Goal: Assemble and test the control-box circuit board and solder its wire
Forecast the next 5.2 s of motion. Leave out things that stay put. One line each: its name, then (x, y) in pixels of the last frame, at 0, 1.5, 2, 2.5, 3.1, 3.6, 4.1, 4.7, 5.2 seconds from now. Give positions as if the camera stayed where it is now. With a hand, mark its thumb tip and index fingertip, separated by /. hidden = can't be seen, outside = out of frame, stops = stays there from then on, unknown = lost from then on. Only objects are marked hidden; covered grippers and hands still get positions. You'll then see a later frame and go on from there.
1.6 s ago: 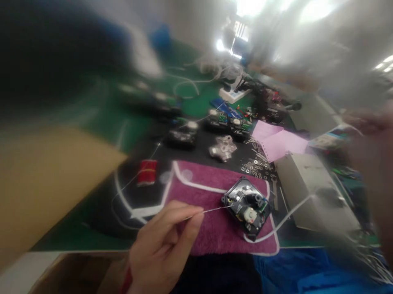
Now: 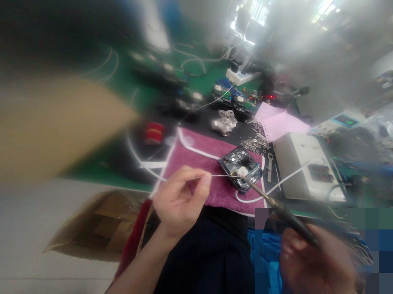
black-handled soldering iron: (291, 220) (293, 214) (293, 213) (294, 215) (301, 232) (293, 231) stops
thin solder wire: (211, 175) (219, 163) (220, 163) (221, 164) (222, 185) stops
left hand: (206, 178)/(208, 177) (217, 170)/(219, 167) (218, 170)/(221, 168) (219, 171)/(222, 168) (216, 189)/(220, 187) (217, 187)/(220, 187) (216, 188)/(220, 186) (217, 187)/(219, 185) (219, 189)/(223, 187)
right hand: (300, 234)/(294, 234) (324, 238)/(313, 223) (323, 236)/(311, 222) (325, 238)/(312, 222) (339, 260)/(324, 248) (320, 254)/(305, 237) (318, 249)/(306, 235) (317, 253)/(306, 237) (318, 250)/(303, 235)

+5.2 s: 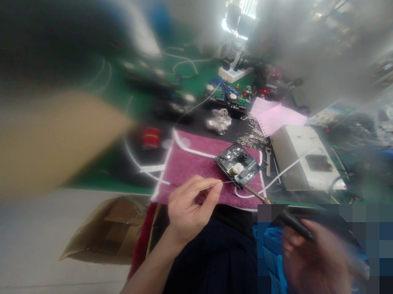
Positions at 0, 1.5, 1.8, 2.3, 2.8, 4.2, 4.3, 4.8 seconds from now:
black-handled soldering iron: (292, 221) (297, 219) (304, 210) (272, 159) (271, 161) (286, 198) (287, 196) (302, 200)
thin solder wire: (221, 182) (222, 184) (222, 185) (209, 173) (214, 154) (249, 211) (248, 211) (231, 193)
left hand: (217, 187)/(220, 184) (217, 188)/(219, 186) (216, 189)/(221, 187) (207, 176)/(208, 173) (221, 157)/(220, 158) (257, 212)/(264, 212) (256, 211)/(263, 212) (232, 194)/(243, 193)
right hand: (318, 239)/(303, 225) (328, 240)/(312, 226) (348, 257)/(320, 229) (243, 194)/(263, 165) (234, 185)/(258, 161) (268, 217)/(273, 216) (270, 216)/(276, 216) (290, 218)/(287, 208)

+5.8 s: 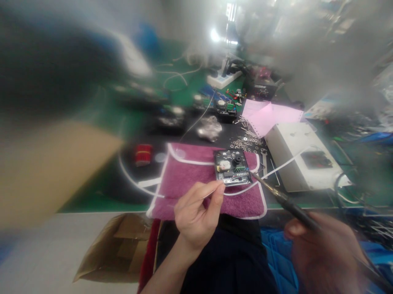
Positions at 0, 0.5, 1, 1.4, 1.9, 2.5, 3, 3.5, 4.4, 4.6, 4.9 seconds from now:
black-handled soldering iron: (303, 217) (303, 218) (304, 219) (304, 219) (314, 219) (302, 198) (292, 202) (309, 203) (297, 219) stops
thin solder wire: (220, 185) (221, 185) (222, 187) (221, 185) (218, 183) (222, 200) (238, 213) (218, 181) (223, 187) stops
left hand: (218, 190)/(222, 183) (221, 190)/(224, 183) (221, 191)/(224, 183) (220, 190)/(222, 183) (216, 186)/(218, 181) (219, 197)/(221, 196) (239, 215)/(245, 212) (222, 182)/(226, 180) (231, 183)/(232, 181) stops
right hand: (327, 235)/(313, 219) (316, 230)/(306, 219) (320, 231)/(307, 221) (331, 237)/(315, 220) (347, 248)/(327, 221) (283, 232)/(287, 216) (269, 220)/(271, 220) (337, 247)/(319, 216) (318, 233)/(303, 216) stops

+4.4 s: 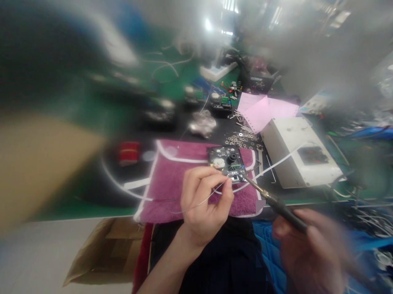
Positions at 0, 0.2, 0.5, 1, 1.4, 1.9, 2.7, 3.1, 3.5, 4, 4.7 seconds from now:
black-handled soldering iron: (294, 219) (294, 220) (292, 219) (292, 219) (298, 222) (295, 220) (292, 220) (292, 220) (291, 220) (291, 219) (304, 218)
right hand: (315, 233)/(300, 215) (314, 234)/(299, 217) (314, 234)/(300, 217) (312, 233)/(299, 217) (320, 239)/(306, 219) (317, 235)/(303, 219) (312, 231)/(299, 216) (313, 232)/(300, 216) (311, 231)/(299, 216) (310, 230)/(298, 214) (330, 243)/(315, 222)

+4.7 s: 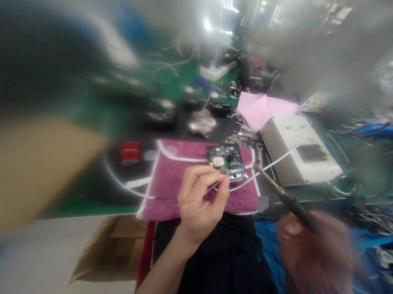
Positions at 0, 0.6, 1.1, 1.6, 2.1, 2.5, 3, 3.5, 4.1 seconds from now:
black-handled soldering iron: (302, 214) (300, 219) (295, 218) (297, 217) (293, 217) (292, 216) stops
right hand: (328, 238)/(313, 218) (321, 235)/(309, 218) (317, 232)/(302, 216) (316, 231)/(305, 217) (314, 230)/(301, 214) (312, 229)/(299, 214) (311, 229)/(299, 214) (308, 226)/(296, 212) (309, 225)/(297, 211)

